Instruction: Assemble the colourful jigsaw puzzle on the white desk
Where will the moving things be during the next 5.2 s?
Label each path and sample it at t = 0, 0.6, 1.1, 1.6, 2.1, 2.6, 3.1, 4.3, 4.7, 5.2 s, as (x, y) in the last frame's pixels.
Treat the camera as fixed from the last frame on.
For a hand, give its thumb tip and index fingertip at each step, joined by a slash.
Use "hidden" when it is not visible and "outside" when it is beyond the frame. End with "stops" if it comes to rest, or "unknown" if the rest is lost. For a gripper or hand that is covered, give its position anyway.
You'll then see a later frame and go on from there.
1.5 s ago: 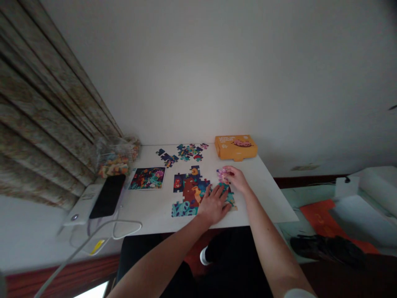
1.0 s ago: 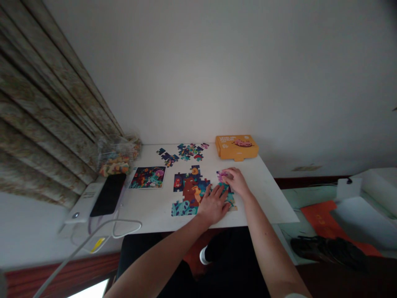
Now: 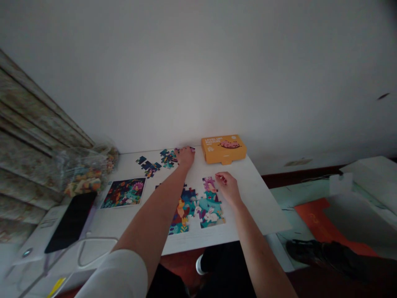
pink and purple jigsaw piece: (191, 150) (206, 174) (217, 180) (217, 181) (217, 181) (217, 180) (217, 180) hidden hidden hidden
navy and teal jigsaw piece: hidden hidden hidden hidden hidden (163, 159) (166, 158) (202, 189) (206, 184) (196, 183)
left hand: (194, 152)/(190, 150) (205, 176)/(203, 172) (214, 199)/(213, 187) (216, 204)/(214, 191) (215, 204)/(214, 192) (196, 187)/(198, 179) (174, 160)/(170, 153) (200, 194)/(206, 180) (207, 216)/(207, 201) (205, 214)/(206, 202)
right hand: (217, 176)/(214, 177) (218, 174)/(217, 171) (217, 178)/(215, 174) (216, 177)/(215, 175) (216, 177)/(216, 176) (217, 176)/(217, 175) (217, 177)/(217, 176) (206, 193)/(204, 183) (208, 184)/(213, 179) (196, 180)/(196, 179)

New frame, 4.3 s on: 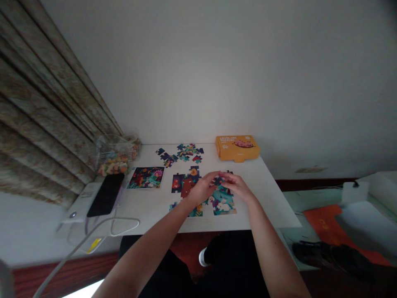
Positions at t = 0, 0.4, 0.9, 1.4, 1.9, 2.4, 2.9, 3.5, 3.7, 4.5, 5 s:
navy and teal jigsaw piece: (218, 179) (221, 176) (210, 175) stops
dark blue jigsaw piece: (174, 157) (174, 157) (174, 157) (174, 157) (174, 157) (174, 157) (174, 157) (174, 157) (174, 157) (173, 158) (187, 166)
left hand: (214, 185)/(221, 173) (220, 205)/(220, 192) (218, 203)/(219, 193) (211, 181)/(214, 171) (213, 180)/(216, 175) (214, 179)/(215, 176) (215, 181)/(218, 178) (210, 191)/(212, 183) (210, 191)/(212, 183) (174, 162)/(172, 157) (188, 168)/(187, 163)
right hand: (221, 184)/(218, 176) (222, 177)/(226, 173) (211, 172)/(211, 172) (213, 174)/(212, 173) (218, 172)/(216, 171) (218, 171)/(216, 171) (218, 172)/(215, 172) (214, 175)/(214, 174) (214, 175)/(214, 174) (223, 163)/(223, 166) (223, 164)/(223, 165)

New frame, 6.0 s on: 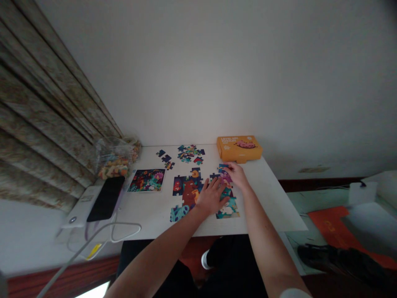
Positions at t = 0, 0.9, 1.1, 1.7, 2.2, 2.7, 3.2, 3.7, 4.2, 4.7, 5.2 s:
navy jigsaw piece with green marks: (182, 156) (182, 156) (182, 156) (182, 155) (211, 164) (216, 170) (212, 171) stops
red and teal jigsaw piece: (198, 160) (198, 160) (198, 160) (198, 160) (198, 160) (198, 160) (198, 160) (198, 160) (199, 161) (197, 162) (188, 192)
left hand: (229, 198)/(226, 183) (228, 195)/(226, 186) (212, 181)/(214, 176) (185, 158)/(183, 153) (212, 168)/(213, 165) (214, 174)/(216, 173) (207, 178)/(210, 176) (187, 203)/(189, 191) (176, 193)/(184, 187) (176, 189)/(179, 187) (183, 199)/(185, 185)
right hand: (224, 167)/(222, 165) (222, 171)/(219, 168) (222, 171)/(220, 168) (222, 172)/(219, 169) (222, 171)/(219, 169) (222, 171)/(219, 169) (215, 175)/(211, 173) (214, 176)/(211, 175) (198, 165)/(199, 158) (197, 165)/(198, 160) (190, 196)/(187, 189)

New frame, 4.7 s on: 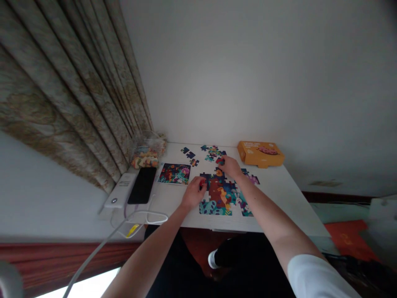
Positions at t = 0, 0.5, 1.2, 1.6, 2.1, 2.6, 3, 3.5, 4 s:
red and teal jigsaw piece: (220, 161) (215, 188) (204, 193) stops
left hand: (204, 184)/(206, 182) (211, 193)/(214, 181) (208, 196)/(211, 191) (202, 199)/(207, 197) (203, 203)/(210, 200) (205, 205)/(211, 200) (174, 182)/(172, 171) (192, 194)/(192, 185) (209, 212)/(210, 199)
right hand: (220, 164)/(221, 160) (216, 191)/(213, 185) (234, 189)/(233, 187) (245, 189)/(244, 186) (245, 190)/(244, 186) (245, 190)/(244, 186) (245, 189)/(245, 186) (247, 186)/(246, 184) (214, 161)/(214, 155)

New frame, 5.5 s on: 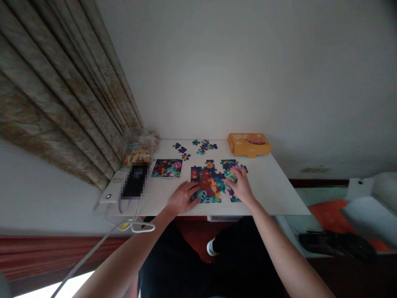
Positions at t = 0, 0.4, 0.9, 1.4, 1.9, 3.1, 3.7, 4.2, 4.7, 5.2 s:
green and orange jigsaw piece: (231, 175) (255, 193) (251, 194) stops
green leafy jigsaw piece: hidden (206, 147) (206, 147) (206, 147) (206, 147) (208, 145) (209, 146) (220, 157) (239, 185) (247, 194)
left hand: (198, 198)/(200, 189) (198, 198)/(201, 189) (198, 197)/(201, 189) (198, 197)/(200, 189) (204, 162)/(206, 156) (207, 149)/(207, 143) (208, 150)/(208, 145) (218, 160)/(217, 156) (234, 189)/(236, 183) (244, 201)/(249, 196)
right hand: (226, 178)/(229, 169) (248, 194)/(255, 189) (251, 193)/(252, 191) (251, 193)/(253, 192) (251, 194)/(247, 192) (251, 195)/(248, 190) (251, 194)/(247, 190) (254, 191)/(252, 188) (250, 187)/(246, 183) (247, 197)/(242, 187)

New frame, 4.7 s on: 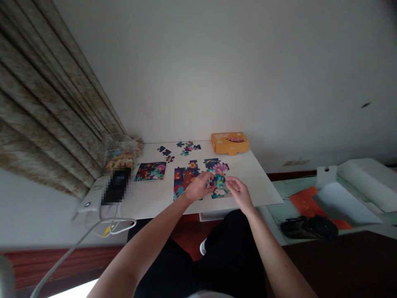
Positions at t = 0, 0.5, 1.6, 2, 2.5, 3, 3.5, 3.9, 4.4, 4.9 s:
green leafy jigsaw piece: (217, 181) (224, 190) (232, 181) (230, 181) (230, 180) hidden hidden hidden hidden hidden
multicoloured floral jigsaw piece: (189, 143) (189, 143) (189, 143) (189, 143) (189, 143) (189, 143) (189, 143) (190, 143) (191, 141) (208, 159)
left hand: (213, 186)/(214, 181) (222, 196)/(226, 192) (229, 200)/(231, 194) (230, 199)/(234, 194) (199, 181)/(201, 176) (187, 192)/(188, 183) stops
right hand: (226, 183)/(225, 180) (225, 192)/(221, 183) (231, 181)/(230, 178) (231, 183)/(228, 180) (231, 182)/(228, 181) (209, 172)/(208, 173) (189, 148)/(191, 146) (187, 146)/(190, 142) (188, 145)/(191, 139) (205, 159)/(208, 157)

